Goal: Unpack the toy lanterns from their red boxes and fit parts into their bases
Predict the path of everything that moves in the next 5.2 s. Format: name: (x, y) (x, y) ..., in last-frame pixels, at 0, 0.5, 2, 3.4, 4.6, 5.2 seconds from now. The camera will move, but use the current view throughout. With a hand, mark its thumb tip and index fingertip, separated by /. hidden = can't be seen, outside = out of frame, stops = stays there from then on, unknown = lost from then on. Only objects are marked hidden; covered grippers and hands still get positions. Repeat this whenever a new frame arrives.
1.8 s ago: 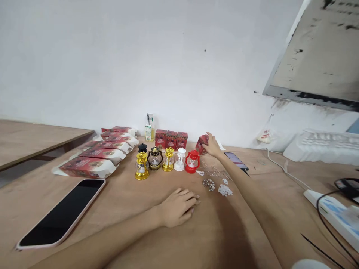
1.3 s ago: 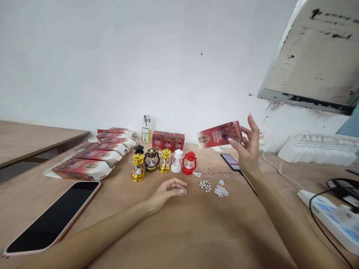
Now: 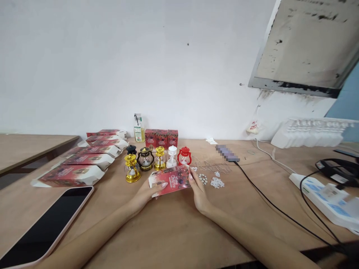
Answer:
red printed lantern box: (170, 181) (166, 176) (172, 180) (165, 172) (153, 165) (154, 172)
right hand: (189, 176)/(186, 167) (194, 172)/(186, 168) (190, 179)/(181, 172) (192, 168)/(195, 175) (196, 167)/(197, 160) (192, 170)/(191, 166)

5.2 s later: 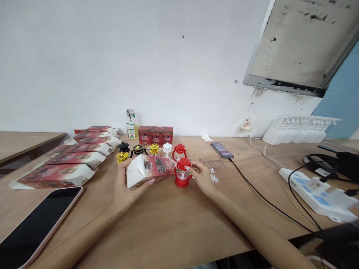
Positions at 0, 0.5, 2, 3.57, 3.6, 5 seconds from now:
red printed lantern box: (148, 170) (145, 178) (160, 193) (131, 224) (130, 225) (97, 140)
left hand: (152, 179)/(136, 162) (155, 188)/(143, 167) (160, 195)/(164, 182) unknown
right hand: (187, 167)/(186, 163) (194, 167)/(198, 162) (169, 211)/(167, 218) (180, 208)/(173, 211) (180, 208)/(173, 212) (179, 197)/(178, 190)

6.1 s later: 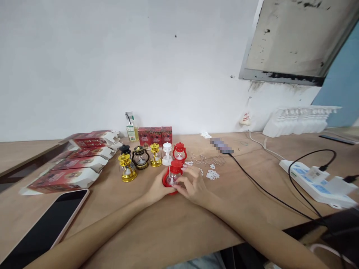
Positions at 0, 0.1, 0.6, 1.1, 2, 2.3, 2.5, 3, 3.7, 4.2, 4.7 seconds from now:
red toy lantern: (173, 177) (173, 176) (174, 174) (182, 185) (171, 171) (171, 169) (171, 171) (168, 168) (169, 168) (173, 170) (165, 172)
thin metal wire handle: hidden hidden hidden hidden (195, 170) (184, 178) (184, 180) (201, 155) hidden hidden hidden
left hand: (179, 188)/(177, 169) (178, 187)/(176, 170) (178, 186)/(175, 169) (183, 196)/(181, 179) (177, 175)/(173, 166) (175, 174)/(171, 165) (175, 173)/(171, 164) (172, 171)/(169, 162) (172, 171)/(168, 162) (175, 176)/(169, 171) (169, 174)/(159, 166)
right hand: (176, 183)/(178, 182) (176, 184)/(179, 182) (178, 183)/(181, 181) (198, 160)/(195, 166) (194, 160)/(191, 166) (184, 169)/(184, 177) (183, 172)/(183, 180) (201, 150)/(199, 154) (196, 152)/(194, 154) (184, 172)/(185, 157) (182, 178)/(177, 162)

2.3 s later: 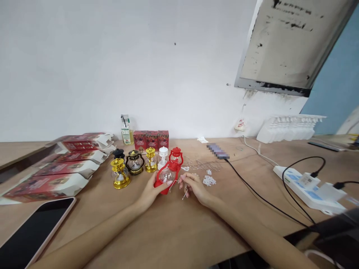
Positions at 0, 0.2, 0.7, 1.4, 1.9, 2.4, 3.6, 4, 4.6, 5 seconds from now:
red toy lantern: (167, 176) (167, 178) (164, 175) (164, 175) (169, 177) (160, 179) (162, 186) (163, 186) (162, 179) (164, 181)
thin metal wire handle: (181, 185) (180, 188) (197, 161) hidden hidden hidden hidden hidden hidden hidden
left hand: (171, 181)/(167, 172) (171, 181)/(167, 171) (168, 178)/(165, 169) (168, 178)/(164, 169) (171, 184)/(165, 178) (165, 181)/(154, 172) (169, 188)/(173, 177) (170, 184)/(173, 173) (164, 182)/(165, 169) (167, 188)/(166, 173)
right hand: (180, 176)/(180, 184) (179, 180)/(179, 187) (198, 156)/(196, 161) (192, 158)/(191, 160) (181, 180)/(182, 163) (178, 185)/(173, 168) (171, 186)/(174, 191) unknown

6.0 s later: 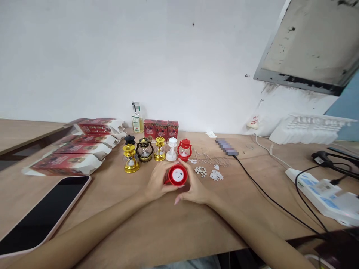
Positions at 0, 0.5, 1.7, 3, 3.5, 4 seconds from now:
red toy lantern: (176, 176) (177, 175) (181, 172) (180, 172) (182, 168) (186, 164)
small white battery cover: (177, 176) (174, 175) (175, 172) (173, 175) (167, 196) (168, 195)
left hand: (181, 185)/(178, 165) (180, 183)/(176, 170) (181, 179)/(176, 168) (178, 180)/(174, 174) (179, 176)/(175, 169) (170, 197)/(168, 194)
right hand: (173, 203)/(178, 161) (179, 179)/(179, 163) (189, 175)/(186, 163) (187, 177)/(184, 165) (187, 175)/(186, 163) (189, 169)/(192, 158)

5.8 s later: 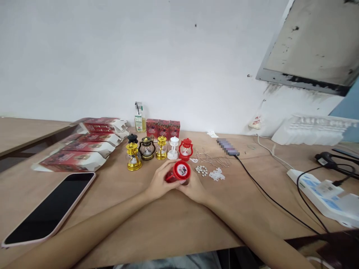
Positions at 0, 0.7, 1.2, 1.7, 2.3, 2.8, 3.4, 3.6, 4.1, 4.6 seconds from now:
red toy lantern: (178, 173) (176, 176) (176, 178) stops
left hand: (182, 181)/(181, 163) (181, 181)/(181, 166) (181, 186)/(181, 171) (180, 186)/(181, 173) stops
right hand: (174, 183)/(176, 167) (175, 189)/(181, 175) (176, 189)/(180, 178) (176, 189)/(180, 178) (176, 189)/(181, 180) (180, 180)/(181, 180) (181, 179)/(181, 180) (181, 179)/(180, 180) (175, 194)/(180, 179) (176, 190)/(180, 179)

